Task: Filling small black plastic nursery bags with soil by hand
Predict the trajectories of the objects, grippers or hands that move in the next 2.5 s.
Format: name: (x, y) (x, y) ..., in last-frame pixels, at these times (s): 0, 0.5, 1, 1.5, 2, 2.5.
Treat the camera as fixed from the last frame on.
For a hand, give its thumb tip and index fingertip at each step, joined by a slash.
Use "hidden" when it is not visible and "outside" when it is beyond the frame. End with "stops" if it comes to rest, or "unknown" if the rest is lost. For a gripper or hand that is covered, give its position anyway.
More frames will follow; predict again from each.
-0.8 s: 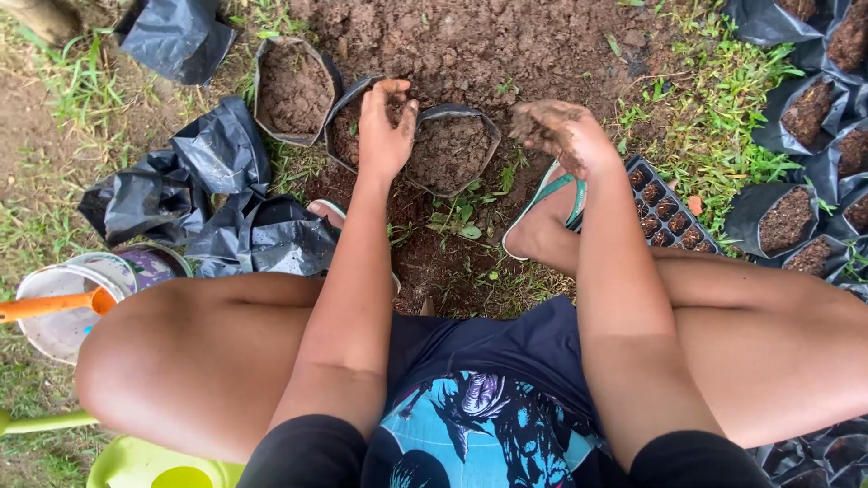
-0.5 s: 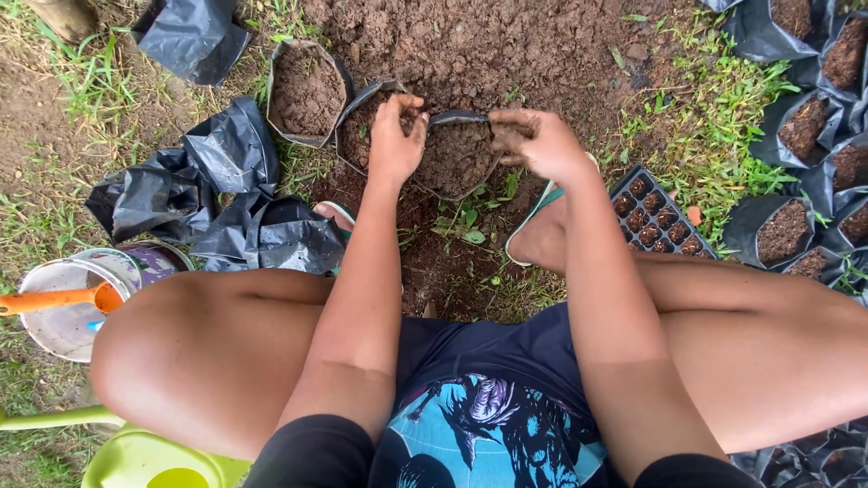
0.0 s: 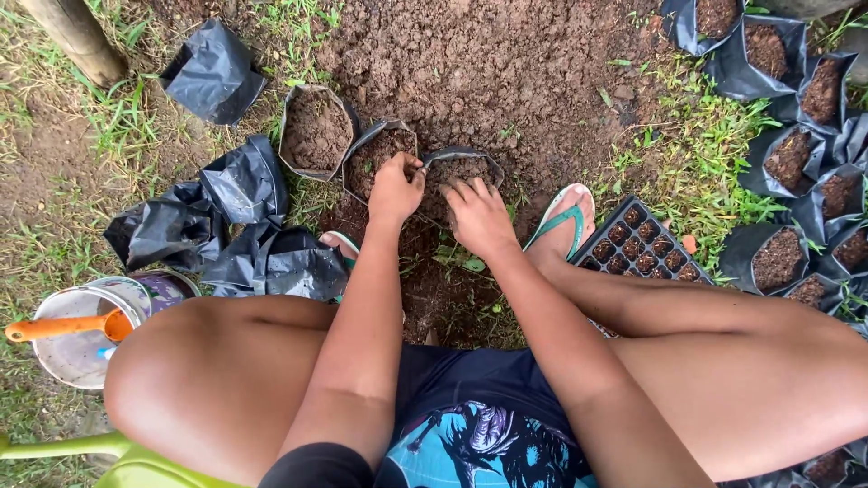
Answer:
handful of brown soil: hidden hidden (488, 120) (509, 118) (484, 169) hidden
right hand: (459, 217)/(445, 193) (476, 198)/(472, 189) (478, 136)/(482, 102) (506, 111)/(508, 103) (471, 180)/(469, 165) (476, 189)/(465, 174)

